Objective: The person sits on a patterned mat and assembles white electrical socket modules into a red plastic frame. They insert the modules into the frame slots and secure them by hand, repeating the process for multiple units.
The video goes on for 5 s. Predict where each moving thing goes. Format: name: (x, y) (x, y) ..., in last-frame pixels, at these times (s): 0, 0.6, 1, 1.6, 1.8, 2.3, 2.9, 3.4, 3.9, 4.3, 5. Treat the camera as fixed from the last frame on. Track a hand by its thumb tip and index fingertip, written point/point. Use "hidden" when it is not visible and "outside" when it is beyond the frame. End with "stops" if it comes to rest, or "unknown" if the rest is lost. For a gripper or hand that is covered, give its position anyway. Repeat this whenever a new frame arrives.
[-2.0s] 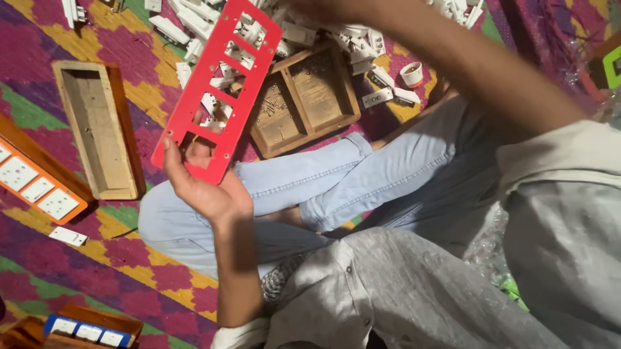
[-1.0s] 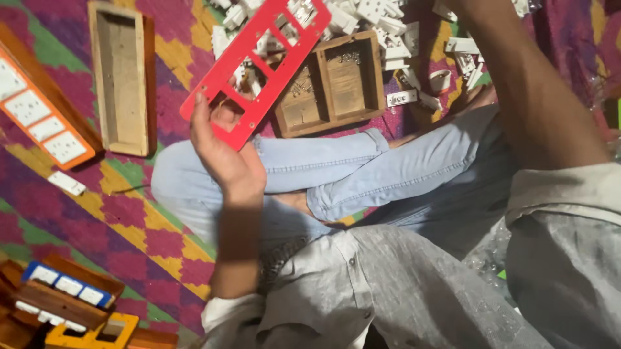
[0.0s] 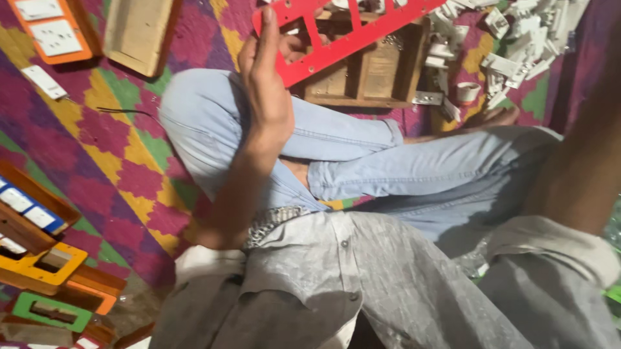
red plastic frame: (349, 24) (408, 42) (429, 50) (441, 31) (447, 26) (454, 36) (344, 30) (364, 34) (408, 39) (436, 33) (449, 46)
white socket module: hidden (395, 93) (387, 76) (381, 64) (383, 61) (385, 59) (302, 36) (320, 44) (356, 42) (359, 45) (366, 59)
left hand: (265, 12)/(290, 28) (348, 47)/(365, 37) (347, 43)/(374, 48) (351, 40)/(382, 35) (376, 57)/(383, 33) (383, 57)/(382, 31) (286, 25)/(287, 10) (310, 29)/(314, 27) (363, 61)/(353, 24) (365, 62)/(363, 17) (369, 65)/(375, 20)
right hand: (582, 0)/outside (404, 101)/(414, 72) (392, 54)/(396, 53) (388, 56)/(409, 45) (396, 49)/(419, 41) outside (432, 28)/(431, 22) (391, 56)/(381, 37) (364, 43)/(370, 30) (351, 56)/(353, 32) (347, 62)/(351, 23)

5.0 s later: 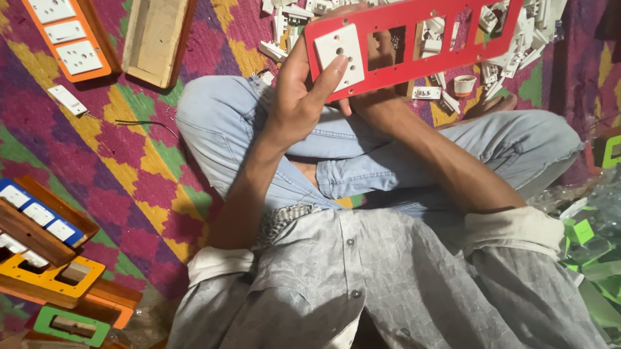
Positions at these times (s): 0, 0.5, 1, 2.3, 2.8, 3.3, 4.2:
red plastic frame: (412, 41) (413, 69) (414, 67) (384, 85) (282, 26) (218, 9) (241, 3)
white socket module: (340, 58) (335, 71) (333, 65) (342, 82) (239, 32) (191, 29) (210, 35)
wooden two-compartment screw tray: (378, 53) (378, 53) (378, 53) (378, 53) (378, 53) (378, 53) (346, 42)
left hand: (343, 63)/(345, 23) (336, 71)/(341, 32) (337, 67)/(343, 35) (348, 81)/(352, 51) (239, 32)/(218, 7) (180, 33)/(166, 11) (202, 33)/(199, 25)
right hand: (330, 72)/(332, 36) (353, 64)/(349, 38) (556, 6)/outside (387, 52)/(382, 55) unknown

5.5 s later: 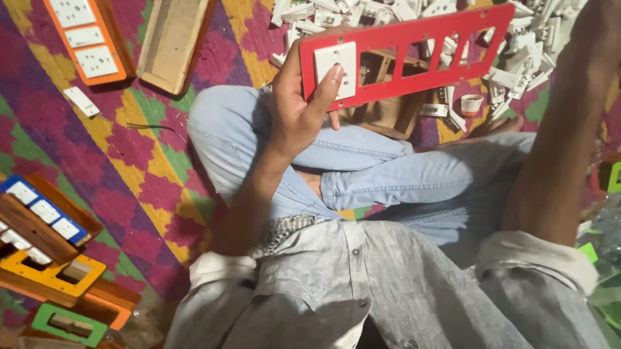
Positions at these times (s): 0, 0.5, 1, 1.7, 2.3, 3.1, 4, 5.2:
red plastic frame: (406, 55) (403, 72) (371, 78) (377, 58) (373, 55) (393, 84) (439, 55) hidden
white socket module: (336, 71) (356, 87) (363, 86) (364, 69) (355, 66) (351, 83) (359, 53) hidden
left hand: (338, 72)/(338, 43) (359, 88)/(359, 61) (366, 101)/(369, 57) (367, 85)/(375, 45) (362, 77)/(364, 42) (364, 86)/(361, 50) (375, 90)/(365, 26) (289, 60)/(263, 41)

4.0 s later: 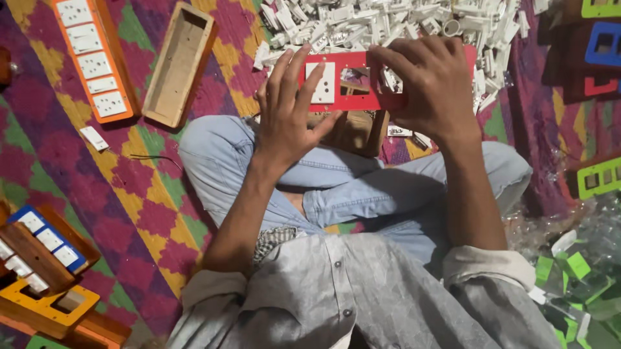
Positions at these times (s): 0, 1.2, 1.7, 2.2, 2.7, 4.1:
red plastic frame: (383, 80) hidden hidden (247, 109) (244, 103) (306, 94)
white socket module: (320, 82) hidden hidden hidden (255, 97) (313, 109)
wooden two-compartment screw tray: (347, 124) (347, 124) (346, 113) (346, 103) stops
left hand: (338, 112)/(321, 62) (264, 92)/(246, 81) (238, 97)/(248, 97) (216, 106)/(220, 82) (203, 95)/(240, 82) (267, 92)/(321, 87)
right hand: (390, 92)/(378, 54) (398, 94)/(407, 88) unknown

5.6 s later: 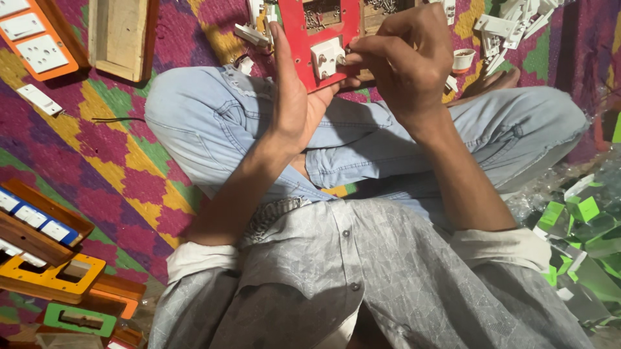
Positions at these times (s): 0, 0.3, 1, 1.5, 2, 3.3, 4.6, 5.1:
red plastic frame: (322, 24) (320, 24) (324, 26) (297, 22) (301, 22) (302, 23) (324, 13) (362, 32)
white socket module: (328, 57) (326, 56) (329, 59) (310, 47) (314, 49) (315, 48) (320, 34) (358, 81)
left hand: (270, 34)/(338, 30) (265, 35)/(317, 11) (271, 33)/(342, 29) (247, 28)/(325, 18) (252, 33)/(311, 10) (251, 32)/(311, 9) (320, 53)/(307, 16) (358, 71)/(342, 39)
right hand: (349, 55)/(359, 41) (353, 51)/(355, 43) (343, 60)/(364, 29) (337, 69)/(341, 44) (339, 66)/(347, 41) (342, 61)/(344, 40) (336, 106)/(346, 11) (397, 23)/(354, 17)

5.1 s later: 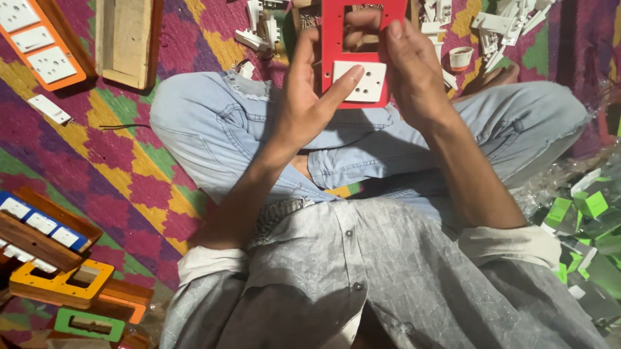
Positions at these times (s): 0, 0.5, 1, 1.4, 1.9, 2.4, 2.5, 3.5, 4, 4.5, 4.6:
red plastic frame: (361, 34) (279, 28) (241, 29) (254, 33) (275, 24) (275, 23) (275, 23) (272, 19) outside outside outside
white socket module: (359, 81) (300, 53) (266, 42) (281, 49) (296, 61) (297, 58) (296, 56) (298, 55) (296, 40) (288, 14) (285, 8)
small metal screw: hidden hidden hidden hidden hidden (357, 9) (360, 24) (325, 45) hidden hidden hidden
left hand: (358, 72)/(342, 41) (286, 43)/(260, 10) (245, 31)/(222, 5) (270, 41)/(248, 23) (292, 49)/(266, 17) (291, 46)/(267, 19) (290, 45)/(266, 17) (294, 45)/(267, 17) (301, 33)/(277, 16) (290, 2)/outside outside
right hand: (395, 23)/(353, 19) (393, 20)/(394, 8) (337, 40)/(331, 32) (331, 39)/(332, 30) (321, 37)/(328, 27) (358, 15)/(363, 7) (361, 33)/(367, 26) (330, 52)/(339, 44) (329, 33)/(334, 27) (319, 4)/outside (315, 1)/outside

